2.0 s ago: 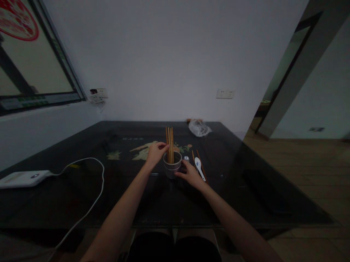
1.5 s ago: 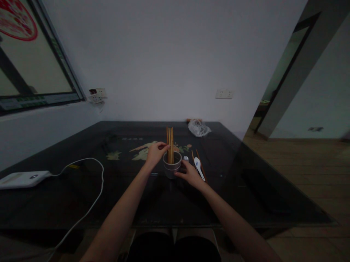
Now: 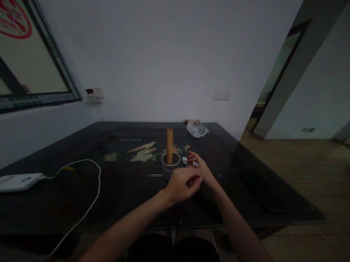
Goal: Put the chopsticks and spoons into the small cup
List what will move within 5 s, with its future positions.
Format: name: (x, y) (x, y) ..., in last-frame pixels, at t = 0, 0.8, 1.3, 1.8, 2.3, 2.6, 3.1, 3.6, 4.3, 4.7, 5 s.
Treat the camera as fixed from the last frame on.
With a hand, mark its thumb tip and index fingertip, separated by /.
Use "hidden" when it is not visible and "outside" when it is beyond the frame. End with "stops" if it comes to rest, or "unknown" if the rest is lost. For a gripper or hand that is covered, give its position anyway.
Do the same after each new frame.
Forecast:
pair of brown wooden chopsticks: (196, 165) (196, 165) (193, 166) (191, 162) (200, 162) (202, 165) (202, 167) (206, 165) (191, 160) (190, 155) (192, 156)
left hand: (199, 178)/(200, 180) (205, 199)/(209, 189) (204, 198)/(207, 187) (204, 195)/(207, 187) (204, 196)/(208, 191) (204, 196)/(208, 191) (203, 196)/(207, 190) (202, 188)/(206, 184) (196, 172)/(196, 168) (194, 171)/(195, 171) (193, 171)/(194, 169)
right hand: (187, 166)/(188, 153) (193, 152)/(193, 153) (191, 158)/(191, 155) (187, 152)/(190, 151) (199, 152)/(201, 151) (198, 156)/(200, 155) (198, 157)/(201, 154) (205, 154)/(207, 156) (191, 149)/(194, 153) (189, 154)/(190, 155) (190, 156)/(191, 157)

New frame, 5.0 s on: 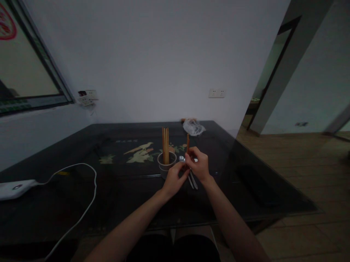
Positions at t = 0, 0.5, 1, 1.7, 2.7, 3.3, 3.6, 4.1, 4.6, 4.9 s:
pair of brown wooden chopsticks: (188, 155) (186, 155) (189, 157) (187, 160) (192, 158) (192, 145) (184, 137) (172, 144) stops
left hand: (189, 170)/(190, 167) (187, 169)/(189, 170) (189, 170)/(191, 170) (189, 170)/(191, 169) (187, 171)/(190, 169) (167, 165)/(158, 148) (169, 172)/(164, 153) (169, 175)/(168, 158) stops
right hand: (186, 155)/(187, 156) (184, 156)/(187, 155) (186, 158)/(188, 157) (185, 165)/(187, 164) (190, 157)/(191, 157) (196, 140)/(196, 141) (184, 132)/(186, 134) (170, 143)/(173, 145) (169, 145)/(173, 147) (169, 146)/(172, 148)

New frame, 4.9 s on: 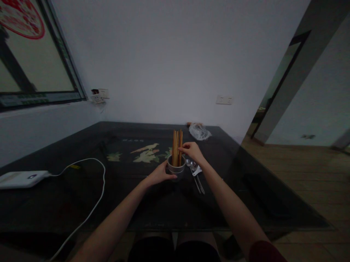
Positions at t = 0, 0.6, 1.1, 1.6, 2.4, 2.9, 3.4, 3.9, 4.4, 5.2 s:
left hand: (176, 178)/(176, 159) (176, 178)/(176, 159) (177, 178)/(176, 159) (177, 178)/(176, 159) (177, 178)/(176, 160) (177, 178)/(176, 159) (176, 179)/(175, 160) (160, 153)/(159, 150) (185, 179)/(187, 179) (193, 192)/(194, 185)
right hand: (178, 149)/(180, 151) (178, 148)/(180, 151) (178, 148)/(180, 151) (178, 148)/(181, 152) (179, 150)/(179, 151) (184, 149)/(182, 152) (199, 159)/(197, 162) (199, 159)/(197, 164) stops

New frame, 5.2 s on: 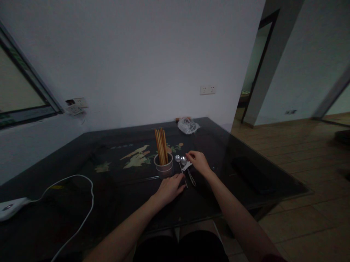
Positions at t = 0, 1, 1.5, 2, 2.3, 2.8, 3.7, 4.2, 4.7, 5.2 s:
long metal spoon: (182, 172) (178, 178) (179, 182) (179, 183) (174, 186) (174, 187) (174, 190) (170, 182) (144, 144) (155, 151)
left hand: (184, 186)/(185, 179) (184, 194)/(184, 190) (184, 198)/(182, 196) (182, 183)/(177, 183) (175, 186)/(173, 187) (175, 186)/(172, 186) (175, 186)/(175, 188) (175, 177)/(170, 181) (146, 143)/(144, 147) (157, 151)/(154, 155)
right hand: (187, 154)/(187, 159) (186, 155)/(186, 159) (186, 155)/(187, 159) (186, 156)/(186, 160) (186, 156)/(186, 160) (186, 156)/(186, 161) (187, 155)/(187, 159) (186, 155)/(186, 158) (174, 173)/(170, 157) (166, 176)/(164, 157)

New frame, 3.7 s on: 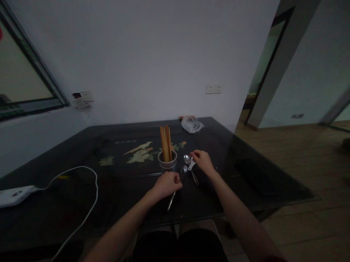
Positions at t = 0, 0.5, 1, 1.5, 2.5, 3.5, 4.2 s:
long metal spoon: (177, 187) (174, 179) (149, 140) (159, 147) (161, 154) stops
left hand: (178, 183)/(178, 185) (180, 174)/(174, 177) (151, 139)/(149, 143) (162, 148)/(159, 152) (161, 151)/(159, 153) (161, 152)/(159, 152) (160, 151)/(161, 149)
right hand: (191, 153)/(191, 157) (190, 154)/(189, 156) (177, 171)/(174, 155) (170, 173)/(168, 154) stops

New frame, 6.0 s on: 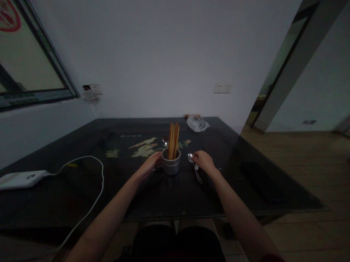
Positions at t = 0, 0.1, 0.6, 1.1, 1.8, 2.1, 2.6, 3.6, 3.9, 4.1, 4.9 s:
long metal spoon: (196, 170) (196, 170) (196, 169) (195, 170) (194, 171) (191, 167) (193, 155) (179, 142) (176, 145) (177, 148) (175, 150)
left hand: (164, 154)/(167, 155) (165, 158)/(167, 156) (165, 168)/(170, 157) (171, 170)/(171, 155) (173, 169)/(171, 152) stops
right hand: (193, 158)/(193, 159) (192, 159)/(193, 160) (192, 162)/(194, 162) (191, 161)/(194, 163) (187, 163)/(190, 165) (186, 159)/(189, 162) (188, 149)/(191, 152) (180, 142)/(183, 143) (178, 145)/(180, 147) (177, 148)/(179, 150) (177, 150)/(179, 152)

